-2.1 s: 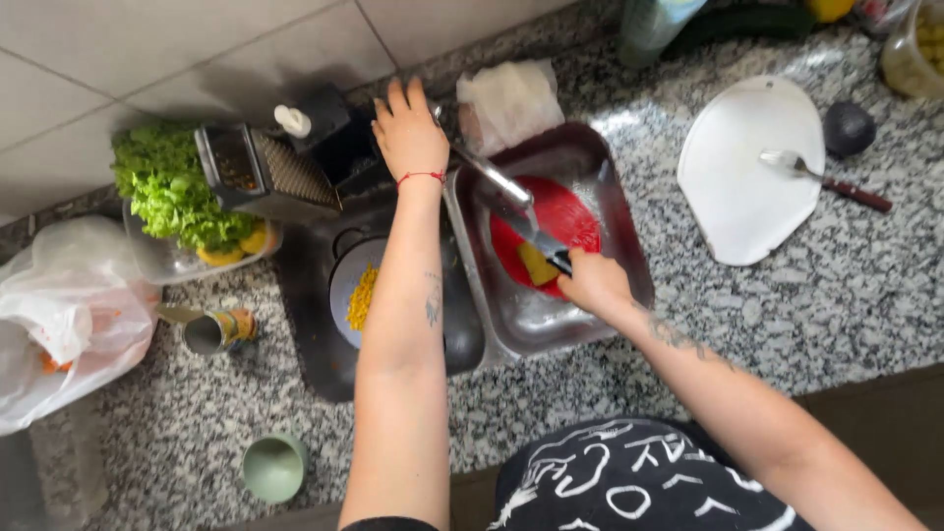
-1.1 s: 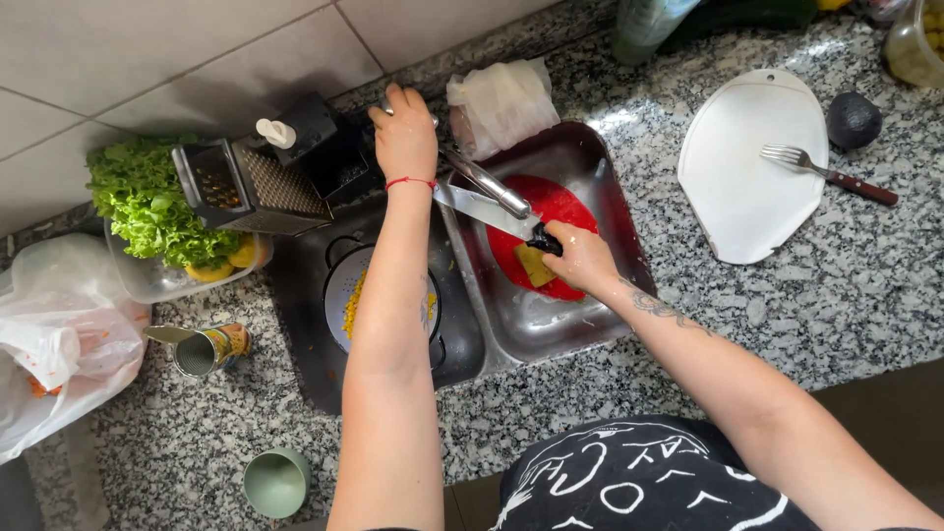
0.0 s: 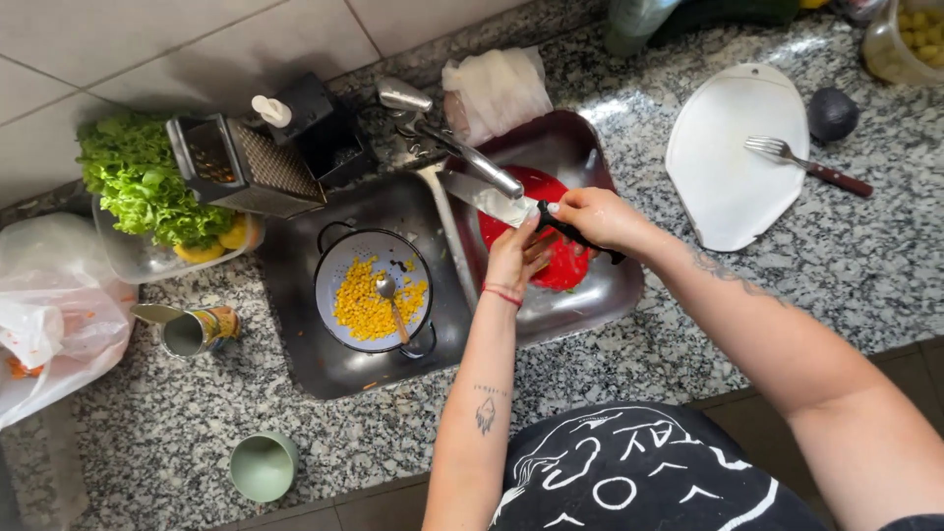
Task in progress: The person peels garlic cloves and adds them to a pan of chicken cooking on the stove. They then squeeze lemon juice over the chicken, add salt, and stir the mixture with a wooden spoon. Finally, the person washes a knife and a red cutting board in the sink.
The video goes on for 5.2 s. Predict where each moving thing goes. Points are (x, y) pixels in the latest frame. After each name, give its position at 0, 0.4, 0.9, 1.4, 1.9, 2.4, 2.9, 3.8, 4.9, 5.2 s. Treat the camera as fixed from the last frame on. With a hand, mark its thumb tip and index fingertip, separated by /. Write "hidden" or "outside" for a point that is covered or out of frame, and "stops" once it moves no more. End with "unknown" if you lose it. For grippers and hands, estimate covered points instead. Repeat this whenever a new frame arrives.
large knife with black handle: (531, 214) (598, 242) (644, 164) (648, 191) stops
red cutting board: (537, 232) (537, 232) (537, 232) (527, 215) (526, 241) (501, 216) (509, 220) (522, 243) (524, 225) (509, 208)
yellow sponge: (527, 250) (527, 250) (527, 250) (511, 227) (512, 223) (515, 219) (532, 234) (507, 206) (579, 240) (579, 240)
left hand: (537, 214)/(536, 223) (502, 175)/(500, 179) (519, 264)/(493, 268) (528, 248)/(503, 237) (513, 259)/(488, 214) (494, 242)/(466, 202) (504, 252)/(475, 216) (506, 260)/(483, 215) (470, 217)/(478, 213) (474, 226)/(468, 209)
right hand: (557, 208)/(559, 223) (635, 246)/(635, 260) (673, 220)/(659, 186) (512, 239)/(514, 225) (517, 169)/(527, 187) (516, 222)/(516, 211) (542, 243)/(533, 230) (510, 198)/(512, 200) (475, 224)/(474, 184) (496, 198)/(524, 172)

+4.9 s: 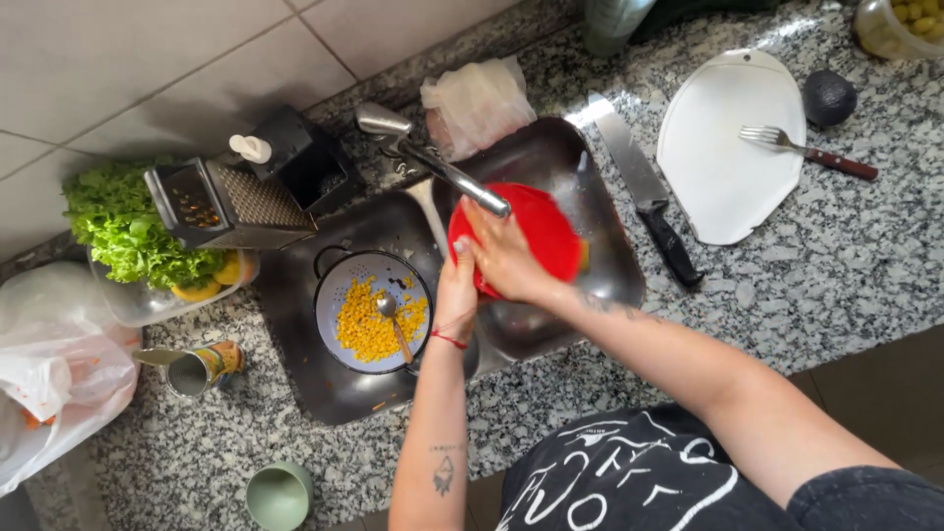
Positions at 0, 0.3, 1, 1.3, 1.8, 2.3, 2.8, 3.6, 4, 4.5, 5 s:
red cutting board: (516, 240) (500, 227) (510, 239) (518, 248) (487, 231) (498, 230) (532, 237) (508, 235) (498, 227) (518, 238) (484, 233)
left hand: (461, 236)/(469, 228) (465, 246)/(459, 227) (484, 257)/(481, 239) (510, 270)/(493, 246) (450, 264)/(454, 243) (461, 257)/(462, 238) (555, 212)/(540, 173) (465, 225)/(491, 234) (456, 240)/(482, 234) (472, 254)/(502, 258) (444, 257)/(472, 251)
right hand: (467, 240)/(463, 199) (488, 209)/(515, 179) (468, 189)/(494, 199) (515, 151)/(498, 190) (499, 204)/(510, 171) (457, 196)/(471, 167) (566, 213)/(560, 206) (470, 204)/(486, 183) (507, 181)/(521, 167) (487, 180)/(500, 156) (468, 255)/(468, 224)

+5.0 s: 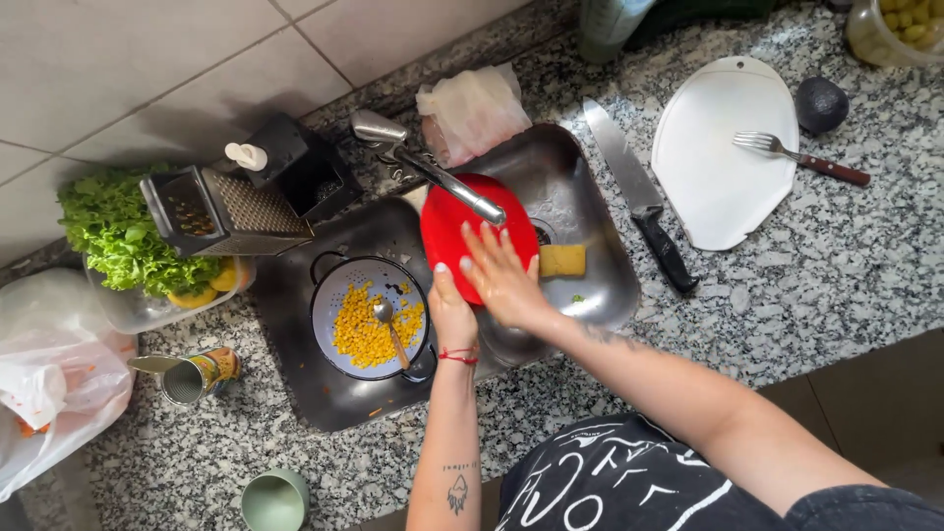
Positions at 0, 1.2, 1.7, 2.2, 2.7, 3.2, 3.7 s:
red cutting board: (478, 237) (393, 21) (401, 51) (392, 63) (378, 79) stops
left hand: (438, 261)/(466, 255) (447, 246)/(452, 240) (401, 179)/(378, 123) (408, 191)/(394, 131) (528, 325)/(537, 291) (549, 376)/(546, 310) (557, 343)/(550, 298)
right hand: (462, 259)/(462, 228) (361, 1)/(378, 12) (340, 43)/(326, 51) unknown

